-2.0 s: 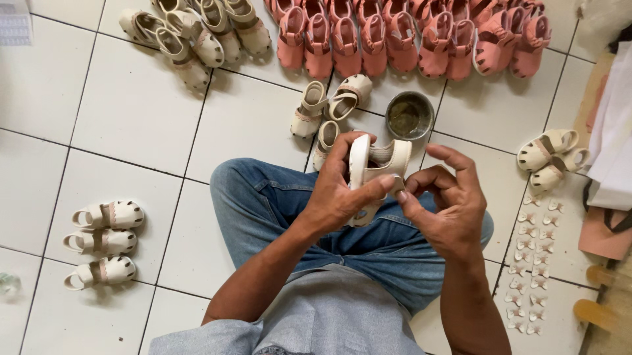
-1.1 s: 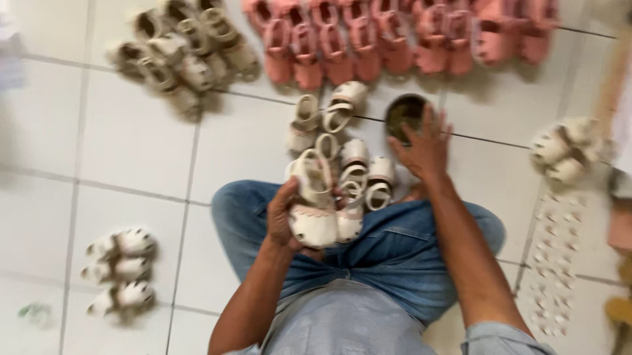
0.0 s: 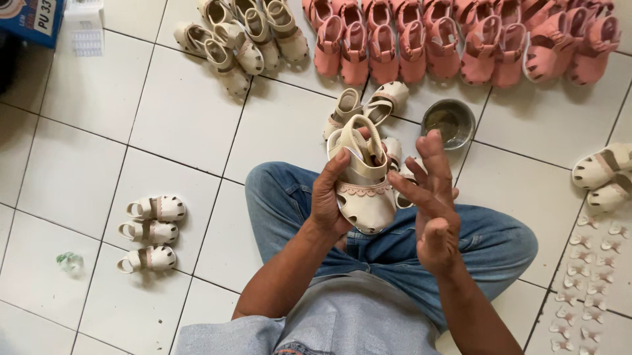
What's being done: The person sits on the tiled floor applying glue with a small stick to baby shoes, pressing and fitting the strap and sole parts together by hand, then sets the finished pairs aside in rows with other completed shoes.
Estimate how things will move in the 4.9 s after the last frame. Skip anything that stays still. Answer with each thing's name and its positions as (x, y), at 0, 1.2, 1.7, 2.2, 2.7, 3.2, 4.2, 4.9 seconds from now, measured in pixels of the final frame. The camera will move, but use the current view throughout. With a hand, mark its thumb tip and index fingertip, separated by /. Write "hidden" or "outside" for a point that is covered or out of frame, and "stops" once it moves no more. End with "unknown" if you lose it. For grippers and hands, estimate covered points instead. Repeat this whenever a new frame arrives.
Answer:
cream baby shoe: (362, 179) (372, 193) (373, 187) (367, 195) (336, 139) (180, 169) (154, 156) (154, 156)
cream baby shoe: (157, 208) (157, 208) (157, 208) (157, 208) (157, 208) (157, 208) (157, 208) (139, 175)
left hand: (342, 153)/(368, 131) (360, 156)/(367, 143) (356, 154)/(366, 139) (365, 158)/(372, 144) (366, 153)/(353, 128) (211, 158)/(192, 168) (211, 182)/(212, 195) (187, 169)/(154, 178)
right hand: (446, 224)/(392, 179) (402, 231)/(401, 176) (440, 208)/(399, 170) (424, 209)/(428, 163) (382, 161)/(405, 112) (397, 152)/(402, 115) (389, 153)/(394, 117) (392, 154)/(400, 122)

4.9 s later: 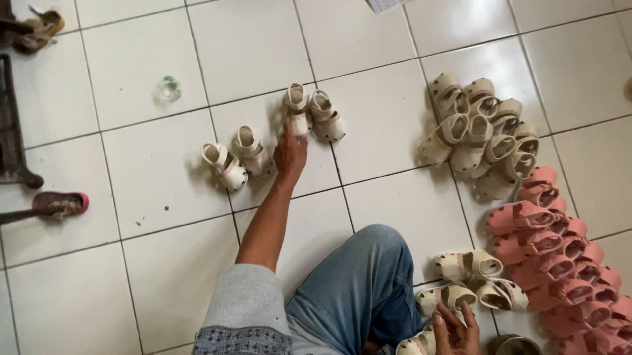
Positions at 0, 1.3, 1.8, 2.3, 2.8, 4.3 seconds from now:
cream baby shoe: (225, 167) (233, 136) (236, 120) stops
cream baby shoe: (418, 345) (418, 345) (418, 345) (410, 336) outside outside
left hand: (309, 134)/(283, 109) (251, 149)/(213, 124) (344, 193)/(339, 162) (422, 300)/(426, 317) (445, 324)/outside (468, 328)/outside
right hand: (439, 310)/(469, 299) (445, 318)/(477, 307) outside outside outside outside

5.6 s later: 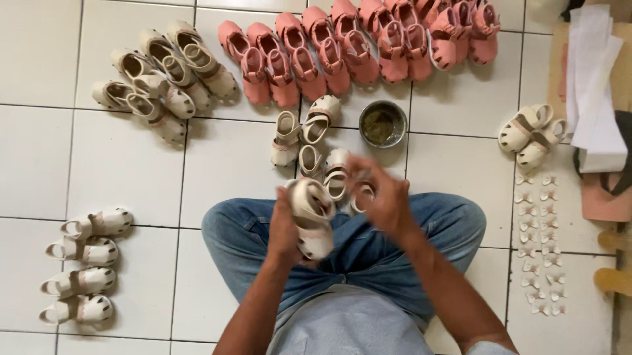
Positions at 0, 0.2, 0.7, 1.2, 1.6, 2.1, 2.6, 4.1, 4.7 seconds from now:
cream baby shoe: (312, 219) (301, 216) (301, 198) (310, 211) (315, 221) (315, 226) (319, 220) (280, 153) (225, 150)
left hand: (278, 190)/(310, 186) (276, 190)/(299, 184) (276, 181)/(296, 166) (282, 198)/(298, 172) (291, 211)/(303, 171) (288, 214)/(304, 175) (297, 207)/(307, 175) (270, 175)/(272, 160) (186, 194)/(163, 193)
right hand: (349, 184)/(355, 157) (362, 146)/(376, 121) (370, 146)/(383, 144) (350, 208)/(360, 168) (361, 231)/(349, 184) (403, 234)/(334, 211) (399, 235)/(337, 209) (298, 183)/(301, 134) (238, 166)/(234, 120)

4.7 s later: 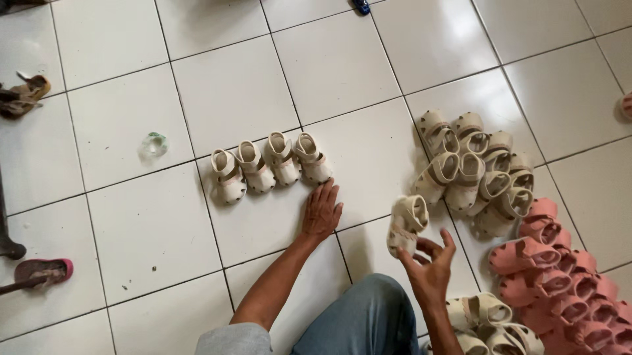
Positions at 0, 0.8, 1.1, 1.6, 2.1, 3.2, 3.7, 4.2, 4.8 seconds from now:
cream baby shoe: (313, 159) (309, 150) (309, 142) (301, 145) stops
cream baby shoe: (407, 226) (345, 150) (345, 150) (335, 144) (324, 138) stops
left hand: (345, 201)/(338, 179) (347, 215)/(340, 188) (353, 218)/(344, 189) (346, 212)/(339, 185) (335, 197)/(328, 176) outside outside outside outside
right hand: (400, 249)/(444, 228) (322, 188)/(325, 149) (318, 178)/(329, 142) (327, 167)/(355, 134) (433, 266)/(472, 255) outside outside outside outside

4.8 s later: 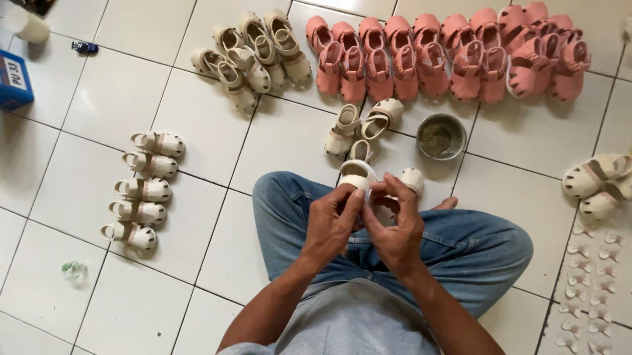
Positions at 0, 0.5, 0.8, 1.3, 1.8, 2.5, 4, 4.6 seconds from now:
cream baby shoe: (357, 189) (366, 182) (373, 175) (373, 183) (379, 191) (376, 188) (339, 193) (344, 187)
left hand: (362, 193)/(366, 200) (357, 168)/(360, 186) (355, 151)/(362, 167) (372, 174)/(373, 187) (374, 186)/(375, 198) (386, 209)/(373, 207) (317, 160)/(348, 159) (319, 155)/(347, 152)
right hand: (363, 207)/(388, 177) (368, 197)/(373, 187) (373, 213)/(381, 215) (399, 211)/(433, 177) (398, 206)/(433, 166) (398, 199)/(433, 156) (412, 154)/(431, 137) (422, 151)/(436, 152)

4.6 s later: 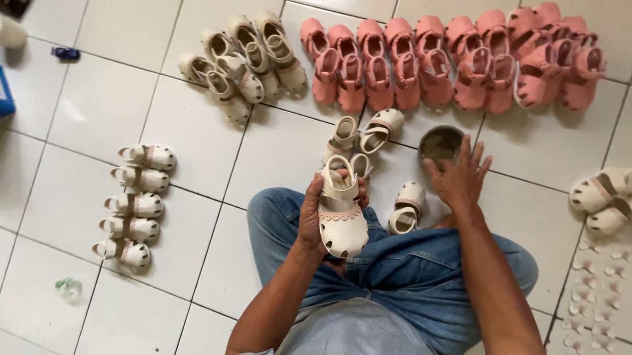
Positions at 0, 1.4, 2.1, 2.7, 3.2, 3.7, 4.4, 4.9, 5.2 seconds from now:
cream baby shoe: (342, 209) (355, 243) (356, 238) (353, 245) (355, 231) (377, 201) (284, 171) (205, 192) (200, 119)
left hand: (316, 175)/(345, 172) (330, 222)/(345, 185) (342, 218)/(347, 184) (338, 222)/(351, 190) (346, 217)/(340, 187) (363, 197)/(352, 160) (294, 193)/(277, 180) (218, 206)/(206, 202) (214, 127)/(205, 135)
right hand: (423, 160)/(438, 159) (448, 267)/(372, 230) (400, 298)/(381, 229) (435, 275)/(392, 223) (415, 278)/(384, 223) (396, 235)/(409, 174) (340, 206)/(342, 159) (359, 186)/(358, 148) (379, 189)/(385, 151)

